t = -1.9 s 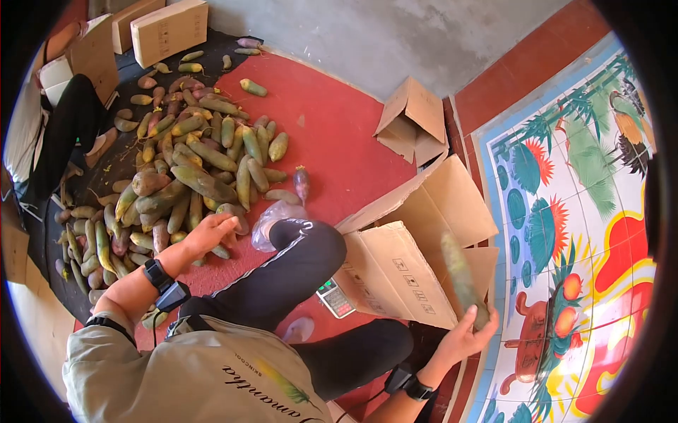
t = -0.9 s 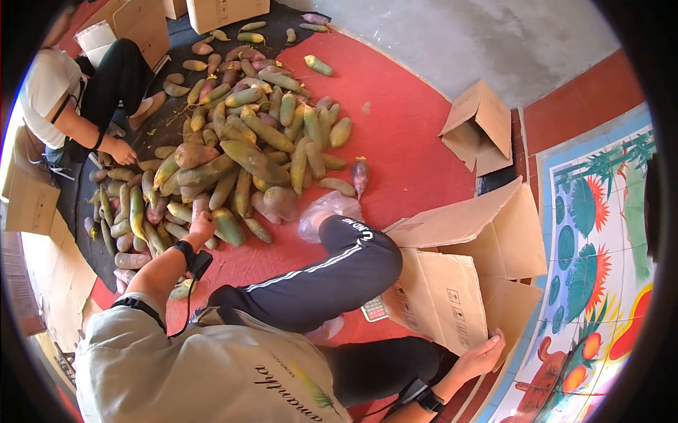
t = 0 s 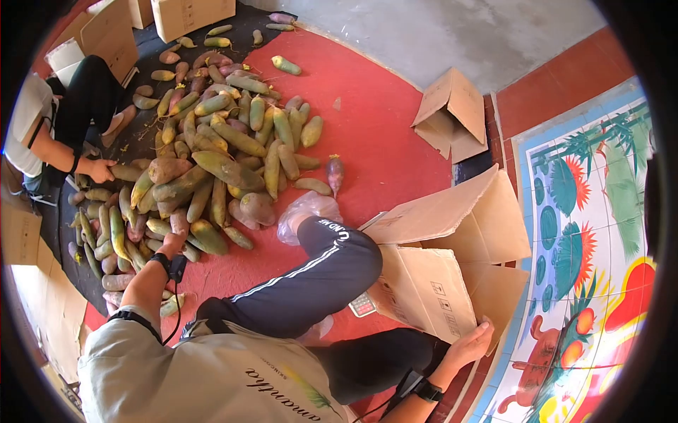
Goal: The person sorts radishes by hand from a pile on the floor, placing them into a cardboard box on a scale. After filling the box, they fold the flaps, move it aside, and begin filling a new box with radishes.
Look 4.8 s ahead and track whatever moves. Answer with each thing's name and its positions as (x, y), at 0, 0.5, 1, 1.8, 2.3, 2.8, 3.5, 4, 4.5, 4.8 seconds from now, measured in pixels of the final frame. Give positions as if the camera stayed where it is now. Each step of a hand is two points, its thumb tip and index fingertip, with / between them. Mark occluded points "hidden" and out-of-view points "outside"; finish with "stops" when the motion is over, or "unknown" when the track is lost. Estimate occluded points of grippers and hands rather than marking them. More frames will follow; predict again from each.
purple radish: (179, 222) (190, 232) (244, 247) (290, 360) (329, 354) (482, 319) hidden hidden hidden hidden
left hand: (184, 231)/(181, 240) (183, 236)/(184, 249) (234, 248)/(245, 255) (289, 328)/(295, 330) (293, 314)/(315, 307) (241, 241)/(247, 242) (210, 232)/(205, 226) (201, 238)/(194, 231) (203, 243)/(198, 237) (203, 244)/(199, 237)
right hand: (488, 324)/(485, 319) (487, 325)/(485, 320) (473, 335)/(483, 330) (334, 353)/(364, 306) (373, 351)/(415, 309) (482, 310)/(511, 310) (484, 308)/(484, 304) (477, 326)/(486, 319) (394, 336)/(414, 323) (362, 342)/(382, 323)

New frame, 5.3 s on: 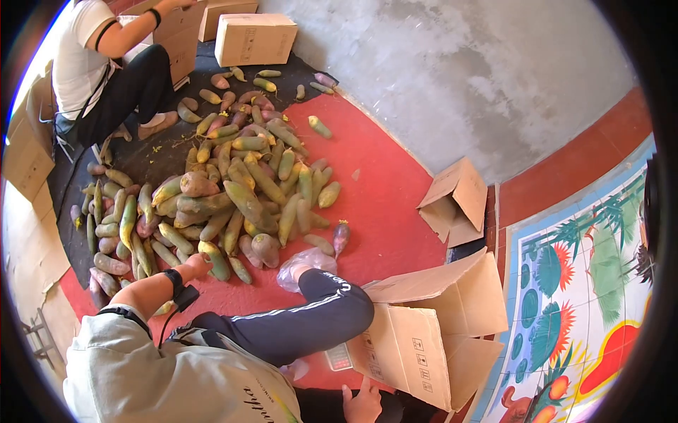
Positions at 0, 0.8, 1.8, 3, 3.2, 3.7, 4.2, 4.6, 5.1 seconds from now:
large pinkish-brown radish: (198, 184) (198, 184) (198, 184) (198, 184) (202, 184) (200, 194) (216, 212) (295, 261) (333, 355)
left hand: (213, 265)/(208, 262) (203, 220)/(202, 193) (197, 225)/(189, 214) (194, 205)/(179, 182) (198, 193)/(185, 168) (199, 203)/(189, 179) (207, 215)/(200, 200) (276, 270)/(284, 234) (319, 364)/(339, 333)
right hand: (346, 387)/(370, 378) (352, 383)/(373, 373) (384, 383)/(394, 379) (388, 381)/(395, 378) (385, 383)/(394, 378) (386, 384)/(395, 379) (389, 386)/(397, 383) (388, 392)/(396, 389) (343, 388)/(366, 367)

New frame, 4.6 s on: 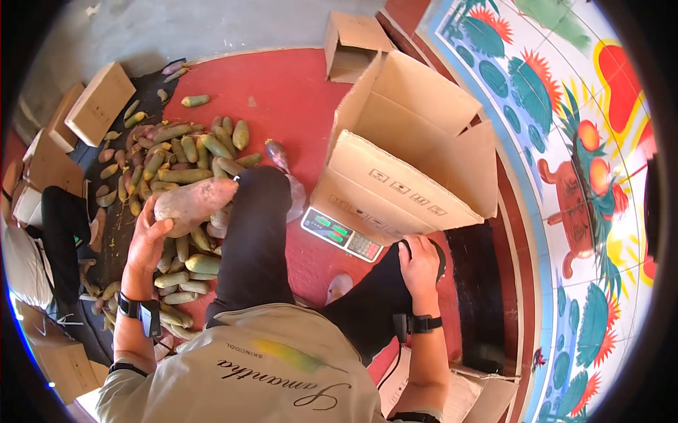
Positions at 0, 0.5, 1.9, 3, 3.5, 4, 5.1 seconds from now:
large pinkish-brown radish: (195, 204) (295, 252) hidden hidden hidden hidden hidden
left hand: (170, 223)/(170, 195) (274, 270)/(277, 227) (270, 206)/(285, 186) (271, 209)/(287, 192) (270, 211)/(286, 199) (124, 177)/(130, 163) (174, 257)/(156, 241)
right hand: (403, 246)/(409, 238) (331, 276)/(336, 239) (440, 159)/(441, 166) (418, 212)/(428, 203) (392, 228)/(397, 222) (402, 233)/(406, 227) (402, 235)/(405, 231)

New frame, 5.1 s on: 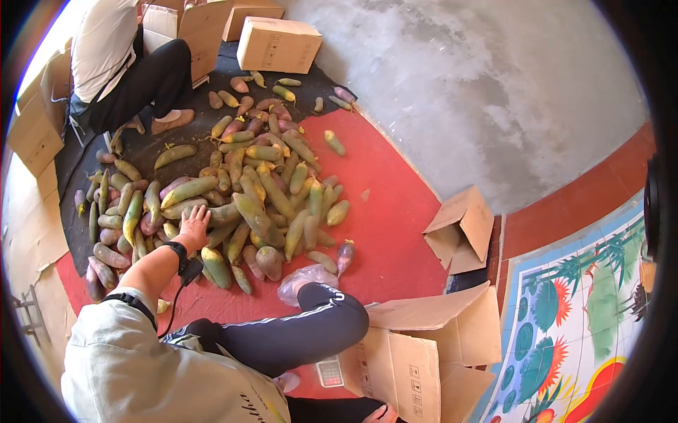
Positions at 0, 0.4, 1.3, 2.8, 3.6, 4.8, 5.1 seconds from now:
thick green radish with yellow tip: (216, 268) (216, 268) (216, 268) (216, 268) (216, 268) (224, 276) (240, 271)
left hand: (208, 241)/(207, 212) (209, 245)/(208, 215) (223, 201)/(213, 171) (236, 225)/(234, 197) (222, 266)/(229, 261) (218, 281)/(229, 273) (234, 284)/(237, 259)

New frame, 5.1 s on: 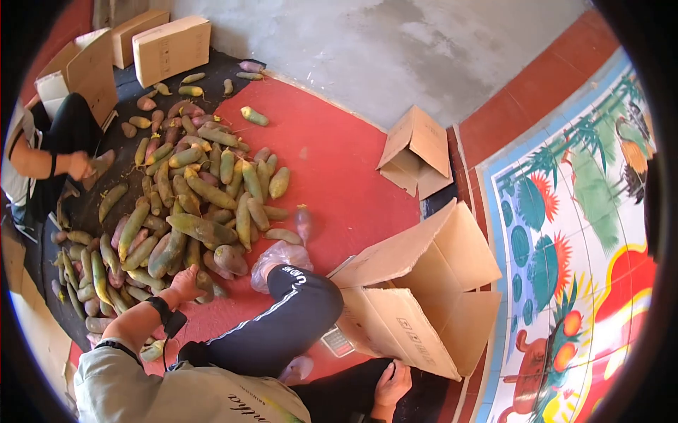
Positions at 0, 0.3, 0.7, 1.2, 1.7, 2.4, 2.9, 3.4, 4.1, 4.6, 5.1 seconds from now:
thick green radish with yellow tip: (201, 283) (211, 251) (292, 294) (364, 363) (481, 339) hidden hidden hidden hidden hidden hidden
left hand: (203, 297)/(196, 273) (208, 253)/(195, 229) (270, 284)/(268, 254) (361, 350)/(363, 327) (366, 305)/(370, 280) (373, 323)/(374, 282) (370, 318)/(374, 282) (367, 311)/(370, 274) stops
right hand: (392, 365)/(396, 362) (395, 368)/(399, 365) (384, 378)/(400, 369) (360, 388)/(395, 369) (478, 363)/(501, 354) (454, 335)/(457, 331) (459, 343)/(463, 339) (462, 382)/(471, 377) (444, 375)/(442, 367) stops

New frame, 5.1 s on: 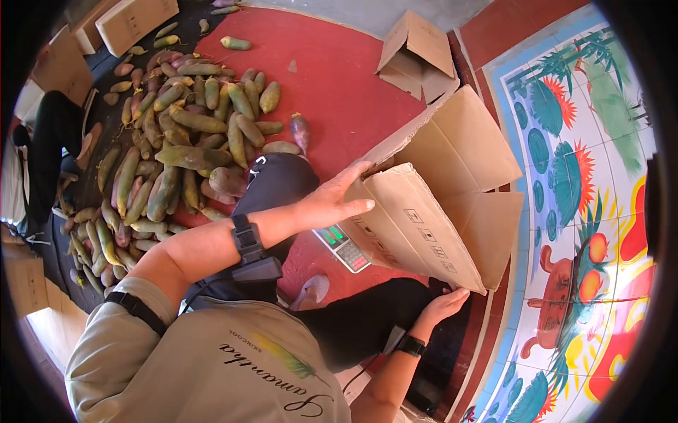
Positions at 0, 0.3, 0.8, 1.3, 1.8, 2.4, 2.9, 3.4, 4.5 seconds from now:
small green radish: (214, 215) (214, 215) (214, 215) (214, 215) (214, 215) (214, 215) (217, 212) (215, 218) (464, 136)

